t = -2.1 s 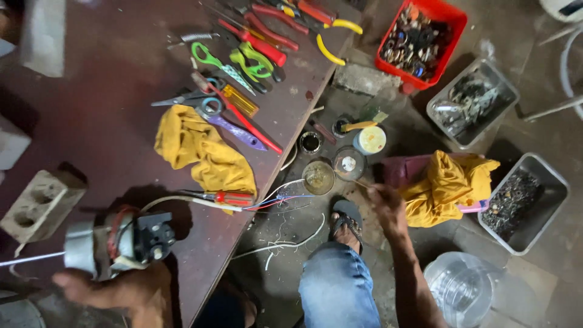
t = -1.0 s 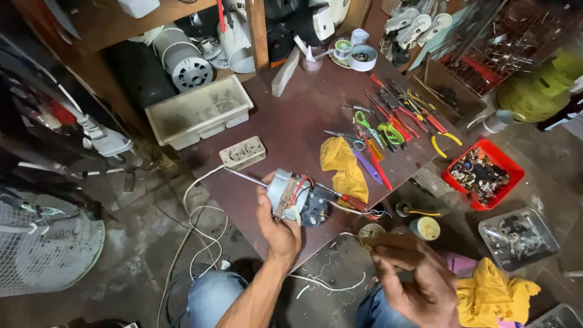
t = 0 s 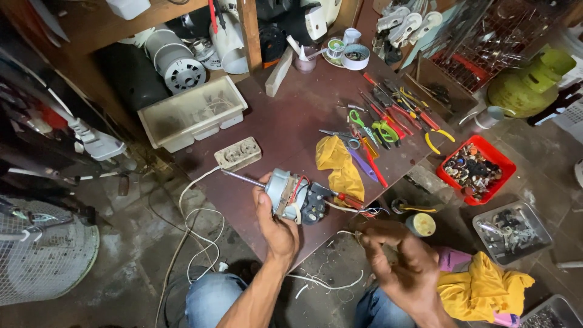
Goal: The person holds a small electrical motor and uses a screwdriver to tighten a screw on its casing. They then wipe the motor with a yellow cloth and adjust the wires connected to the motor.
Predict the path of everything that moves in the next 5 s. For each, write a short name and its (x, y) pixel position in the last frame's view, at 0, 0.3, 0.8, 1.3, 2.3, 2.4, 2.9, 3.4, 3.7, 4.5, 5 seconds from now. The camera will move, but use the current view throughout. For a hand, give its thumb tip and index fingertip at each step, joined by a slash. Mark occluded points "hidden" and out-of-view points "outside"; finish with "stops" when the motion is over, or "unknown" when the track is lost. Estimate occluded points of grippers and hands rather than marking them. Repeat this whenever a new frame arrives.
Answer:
thin wooden applicator stick: (348, 233) (347, 213) (345, 213) (326, 229) (327, 230) (326, 230) (339, 209) (328, 230) (325, 229) (333, 225) (337, 222)
right hand: (368, 242)/(370, 235) (376, 223)/(374, 220) (370, 225)/(371, 221) (339, 258)/(340, 254) (343, 251)/(340, 247) (348, 249)/(343, 246) (359, 225)/(357, 212) (342, 268)/(337, 257) (328, 260)/(329, 249) (337, 240)/(338, 238) (351, 233)/(352, 228)

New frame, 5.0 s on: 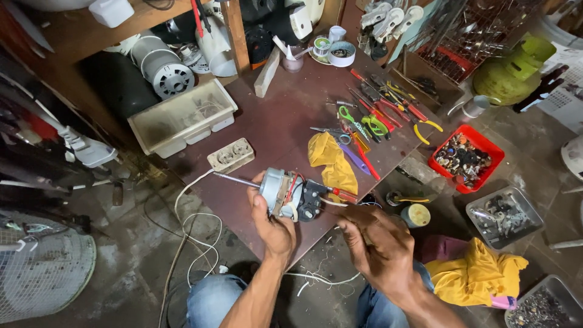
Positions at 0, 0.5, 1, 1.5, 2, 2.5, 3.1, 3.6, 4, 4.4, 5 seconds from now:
small electric fan motor with shaft: (289, 195) (291, 196) (292, 196) (293, 197) (292, 198) (287, 194) (289, 201) (290, 195) (306, 199) stops
thin wooden applicator stick: (329, 214) (331, 214) (330, 222) (318, 219) (319, 220) hidden hidden (430, 225) (397, 225) (346, 225) (334, 227)
left hand: (259, 197)/(266, 178) (263, 202)/(270, 176) (265, 200)/(271, 176) (264, 200)/(270, 176) (264, 202)/(272, 176) (250, 192)/(280, 174) (254, 192)/(289, 176) (255, 188)/(282, 173) (276, 187)/(296, 178) stops
right hand: (343, 224)/(344, 219) (349, 222)/(357, 233) (344, 235)/(343, 228) (320, 250)/(321, 240) (330, 249)/(326, 239) (375, 241)/(372, 232) (446, 231)/(444, 234) (453, 231)/(450, 234) (379, 232)/(387, 229) (363, 240)/(366, 233) (354, 251)/(351, 247)

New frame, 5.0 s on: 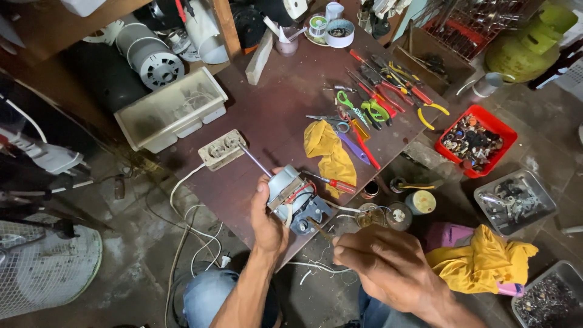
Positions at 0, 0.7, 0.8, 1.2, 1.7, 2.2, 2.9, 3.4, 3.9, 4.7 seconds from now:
thin wooden applicator stick: (322, 231) (319, 233) (319, 233) (318, 234) (317, 234) (315, 235) (309, 230) (310, 231) hidden hidden
left hand: (264, 185)/(284, 173) (264, 185)/(282, 174) (264, 185)/(282, 175) (270, 187)/(286, 175) (275, 189)/(289, 177) (270, 187)/(280, 174) (269, 201)/(271, 175) (268, 203)/(270, 174) (261, 197)/(266, 175) (254, 194)/(265, 176)
right hand: (343, 256)/(339, 253) (355, 263)/(334, 259) (355, 260)/(336, 261) (353, 248)/(338, 255) (336, 213)/(324, 212) (322, 265)/(318, 252) (308, 260)/(314, 250) (312, 260)/(314, 252) (325, 259)/(330, 253) (366, 260)/(362, 255)

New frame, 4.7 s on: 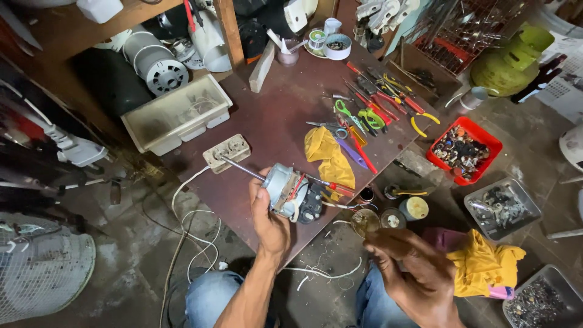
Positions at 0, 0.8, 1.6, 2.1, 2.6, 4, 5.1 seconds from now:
small electric fan motor with shaft: (291, 193) (291, 192) (291, 194) (284, 190) (282, 180) (283, 230) (306, 227)
left hand: (263, 191)/(272, 175) (267, 194)/(267, 174) (270, 198)/(268, 173) (257, 192)/(258, 174) (257, 176)/(271, 164) (282, 196)/(305, 198) (308, 197)/(313, 205)
right hand: (372, 249)/(368, 245) (351, 250)/(337, 241) (328, 242)/(321, 235) (403, 253)/(403, 254) (409, 206)/(408, 202) (295, 153)/(287, 146) (312, 156)/(299, 154)

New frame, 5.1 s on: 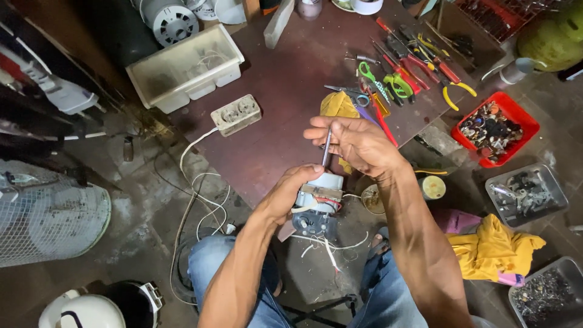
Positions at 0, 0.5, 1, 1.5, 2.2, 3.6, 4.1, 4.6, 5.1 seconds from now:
small electric fan motor with shaft: (317, 202) (315, 204) (317, 205) (317, 205) (317, 203) (316, 200) (315, 203) (301, 191) (286, 175)
left hand: (322, 171)/(326, 179) (318, 172)/(324, 178) (320, 174)/(323, 181) (320, 173)/(324, 180) (318, 173)/(323, 178) (312, 166)/(321, 181) (311, 164)/(329, 175) (289, 157)/(311, 162) (265, 149)/(294, 154)
right hand: (330, 126)/(315, 123) (327, 129)/(315, 119) (326, 130)/(324, 130) (322, 129)/(327, 131) (323, 129)/(327, 130) (319, 124)/(314, 124) (320, 125)/(317, 125) (433, 138)/(426, 135) (398, 175)/(399, 179)

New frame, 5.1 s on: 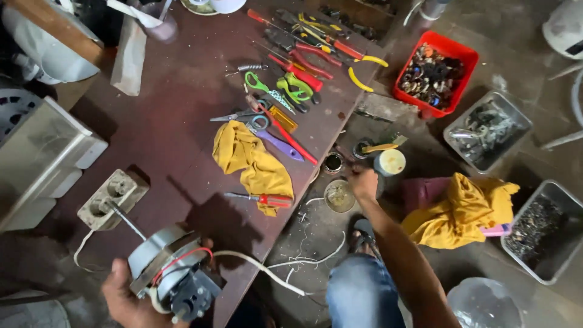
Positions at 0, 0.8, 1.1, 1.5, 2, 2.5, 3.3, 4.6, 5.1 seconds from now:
small electric fan motor with shaft: (173, 272) (174, 280) (177, 273) (182, 264) (194, 263) (183, 273) (188, 271) (172, 288) (176, 283)
thin wooden applicator stick: hidden (341, 151) (340, 153) (348, 165) (367, 196) (229, 287) (203, 310) outside outside
left hand: (120, 262)/(183, 232) (127, 288)/(130, 288) (145, 282)/(135, 285) (126, 262)/(180, 235) (146, 264)/(177, 240) (136, 270)/(176, 248) (137, 269)/(181, 245) (117, 295)/(151, 266) (123, 290)/(149, 261)
right hand: (345, 169)/(349, 171) (346, 157)/(345, 156) (345, 157)/(344, 156) (364, 174)/(365, 167) (399, 197)/(403, 209) (269, 272)/(270, 271) (234, 307)/(246, 304) outside outside

